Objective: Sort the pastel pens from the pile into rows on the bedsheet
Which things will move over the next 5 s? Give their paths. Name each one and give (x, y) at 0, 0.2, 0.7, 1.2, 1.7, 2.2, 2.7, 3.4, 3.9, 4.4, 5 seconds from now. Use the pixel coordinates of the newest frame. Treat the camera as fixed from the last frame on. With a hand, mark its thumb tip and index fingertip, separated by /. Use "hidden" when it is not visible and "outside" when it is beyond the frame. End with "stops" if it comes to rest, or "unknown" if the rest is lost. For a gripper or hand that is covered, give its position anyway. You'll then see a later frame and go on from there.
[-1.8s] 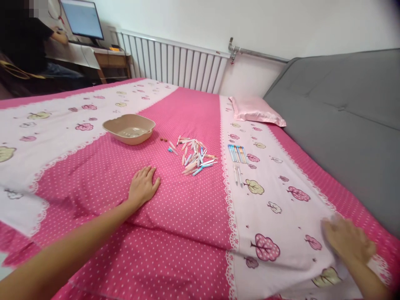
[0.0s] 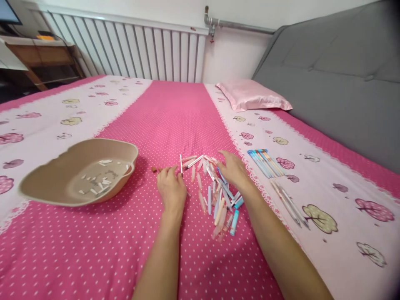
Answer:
translucent pink pen grip section: (193, 173) (193, 173) (192, 177) (177, 172) (158, 166) (160, 167) (182, 166) (191, 167) (194, 166) (191, 165) (164, 165)
white pen refill: (181, 164) (181, 164) (181, 164) (181, 164) (181, 164) (181, 166) (197, 148) (205, 142) (196, 145) (192, 155) (163, 155)
left hand: (177, 173)/(177, 166) (174, 173)/(174, 167) (169, 173)/(172, 165) (172, 163)/(178, 169) (160, 168)/(161, 168) (162, 169)/(163, 169) (182, 168)/(187, 170) (189, 171)/(196, 171) (200, 169)/(200, 163) (196, 168)/(197, 164) (168, 167)/(168, 163)
right hand: (217, 161)/(218, 151) (202, 159)/(198, 154) (188, 169)/(187, 169) (177, 172)/(171, 173) (184, 168)/(177, 165) (183, 172)/(184, 174) (199, 154)/(196, 150) (199, 149)/(197, 147) (193, 156)/(190, 156) (196, 154)/(187, 141) (205, 165)/(197, 162)

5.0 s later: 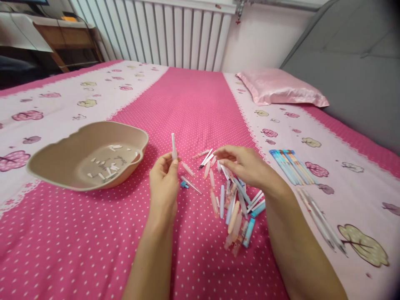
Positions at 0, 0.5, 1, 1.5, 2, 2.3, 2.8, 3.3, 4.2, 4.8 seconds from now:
translucent pink pen grip section: (175, 155) (172, 157) (183, 159) (189, 161) (191, 163) (193, 162) (197, 162) (210, 167) stops
white pen refill: (174, 144) (170, 147) (180, 146) (187, 149) (189, 149) (192, 149) (199, 149) (217, 156) (217, 155) hidden
translucent pink pen barrel: hidden hidden hidden (225, 180) (214, 174) (218, 161) (224, 145) (237, 133) (223, 139) (221, 141)
left hand: (179, 158)/(178, 153) (176, 159)/(176, 156) (188, 160)/(187, 157) (193, 163)/(194, 160) (196, 163)/(195, 161) (197, 163)/(198, 161) (201, 165)/(202, 162) (213, 172)/(217, 171) (216, 172)/(221, 170) (217, 171)/(221, 170)
right hand: (221, 160)/(212, 156) (220, 175)/(211, 177) (235, 183)/(232, 178) (226, 195)/(224, 184) (215, 180)/(211, 167) (215, 165)/(218, 161) (219, 144)/(228, 141) (239, 125)/(241, 126) (217, 143)/(216, 138) (213, 156)/(213, 144)

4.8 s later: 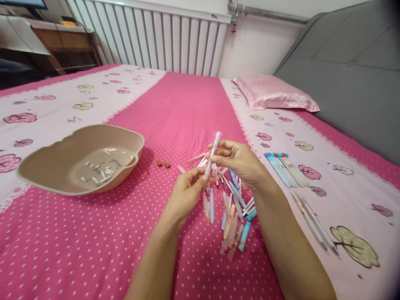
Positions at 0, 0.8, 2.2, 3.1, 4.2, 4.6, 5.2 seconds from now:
left hand: (212, 175)/(217, 173) (216, 181)/(210, 177) (213, 174)/(215, 173) (216, 174)/(216, 174) (216, 178)/(219, 177) (217, 178)/(220, 181) (224, 184)/(213, 179)
right hand: (208, 160)/(209, 148) (203, 167)/(206, 158) (206, 160)/(202, 146) (207, 160)/(204, 147) (205, 164)/(204, 150) (208, 162)/(202, 155) (205, 166)/(205, 156)

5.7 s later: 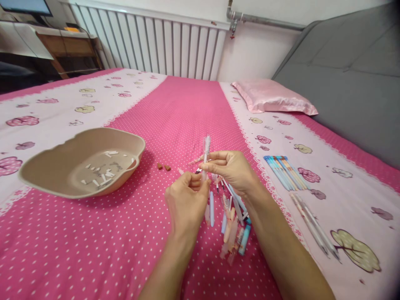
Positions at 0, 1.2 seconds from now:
left hand: (209, 179)/(204, 180) (213, 176)/(217, 176)
right hand: (198, 170)/(203, 158) (204, 163)/(202, 157)

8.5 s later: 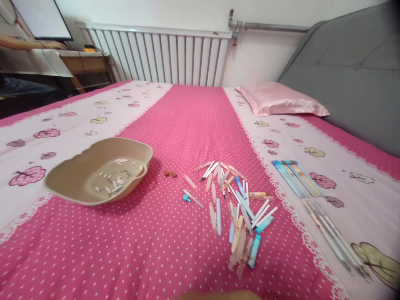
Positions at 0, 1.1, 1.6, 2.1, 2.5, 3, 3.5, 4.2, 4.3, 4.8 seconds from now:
small blue pen cap: (187, 198) (187, 198) (187, 198) (187, 198) (187, 198) (194, 191) stops

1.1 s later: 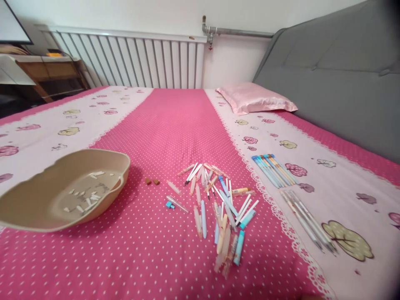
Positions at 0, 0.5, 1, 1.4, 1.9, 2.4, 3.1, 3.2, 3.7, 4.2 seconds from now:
small blue pen cap: (170, 205) (170, 205) (170, 205) (170, 205) (179, 198) (180, 197) (181, 198) (181, 198) (180, 197) hidden

